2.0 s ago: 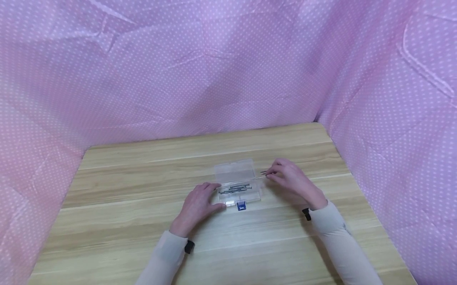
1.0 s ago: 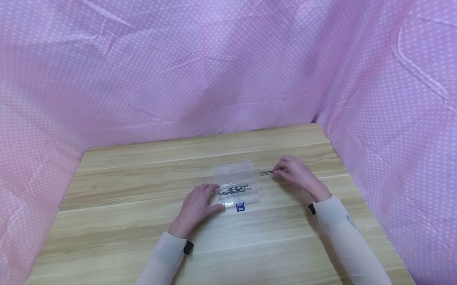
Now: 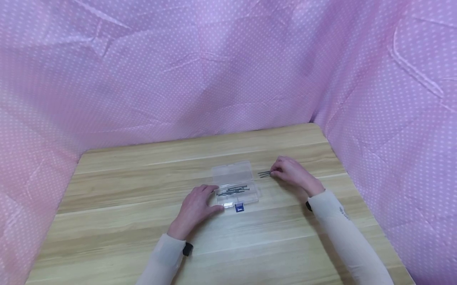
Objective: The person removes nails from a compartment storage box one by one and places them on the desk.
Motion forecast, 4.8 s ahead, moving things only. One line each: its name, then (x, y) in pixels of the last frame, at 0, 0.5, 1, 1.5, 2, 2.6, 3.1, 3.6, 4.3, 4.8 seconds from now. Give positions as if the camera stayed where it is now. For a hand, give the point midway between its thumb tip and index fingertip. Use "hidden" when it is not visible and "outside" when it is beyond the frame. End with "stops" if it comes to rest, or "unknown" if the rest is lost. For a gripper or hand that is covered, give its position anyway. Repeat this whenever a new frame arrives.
right hand: (271, 174) (270, 175) (269, 176) (269, 175) (261, 176) (246, 185) (237, 192) (235, 193) stops

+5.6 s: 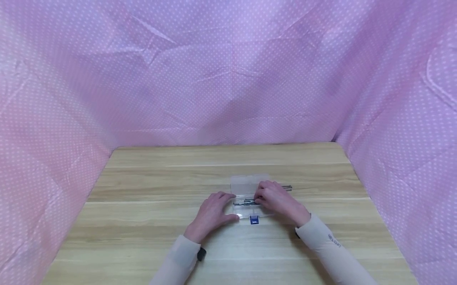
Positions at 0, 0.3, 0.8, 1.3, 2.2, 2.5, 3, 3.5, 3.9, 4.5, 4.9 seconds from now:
dark metal nail: (251, 199) (252, 199) (253, 197) (257, 195) (267, 192) (273, 191) (281, 191) (284, 191) stops
right hand: (255, 203) (256, 203) (258, 201) (261, 199) (272, 196) (276, 195) (285, 194) (290, 194) (291, 194) (289, 194) (288, 194)

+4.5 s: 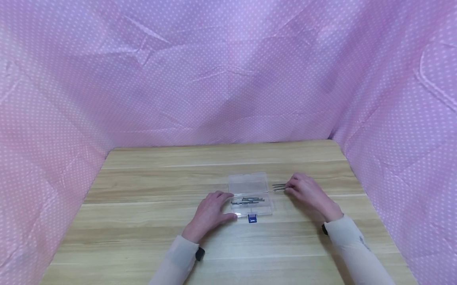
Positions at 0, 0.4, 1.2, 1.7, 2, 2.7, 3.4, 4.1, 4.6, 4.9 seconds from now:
right hand: (286, 192) (285, 192) (285, 192) (284, 189) (282, 190) (269, 193) (257, 199) (254, 202) stops

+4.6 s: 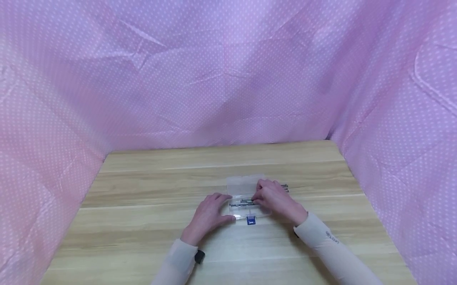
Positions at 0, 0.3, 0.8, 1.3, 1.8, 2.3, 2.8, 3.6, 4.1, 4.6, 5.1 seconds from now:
dark metal nail: hidden (249, 200) (249, 201) (250, 201) (251, 201) (253, 199) (257, 197) (270, 193) (277, 192) (281, 192) (281, 193)
right hand: (252, 205) (252, 205) (253, 204) (253, 203) (255, 203) (258, 200) (263, 198) (276, 194) (283, 194) (287, 195) (288, 196)

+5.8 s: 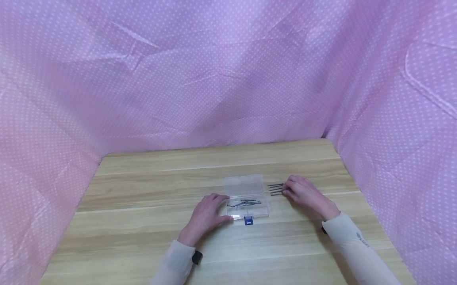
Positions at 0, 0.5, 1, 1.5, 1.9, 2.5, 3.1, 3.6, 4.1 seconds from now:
right hand: (284, 194) (283, 195) (279, 191) (267, 195) (260, 200) (255, 203) stops

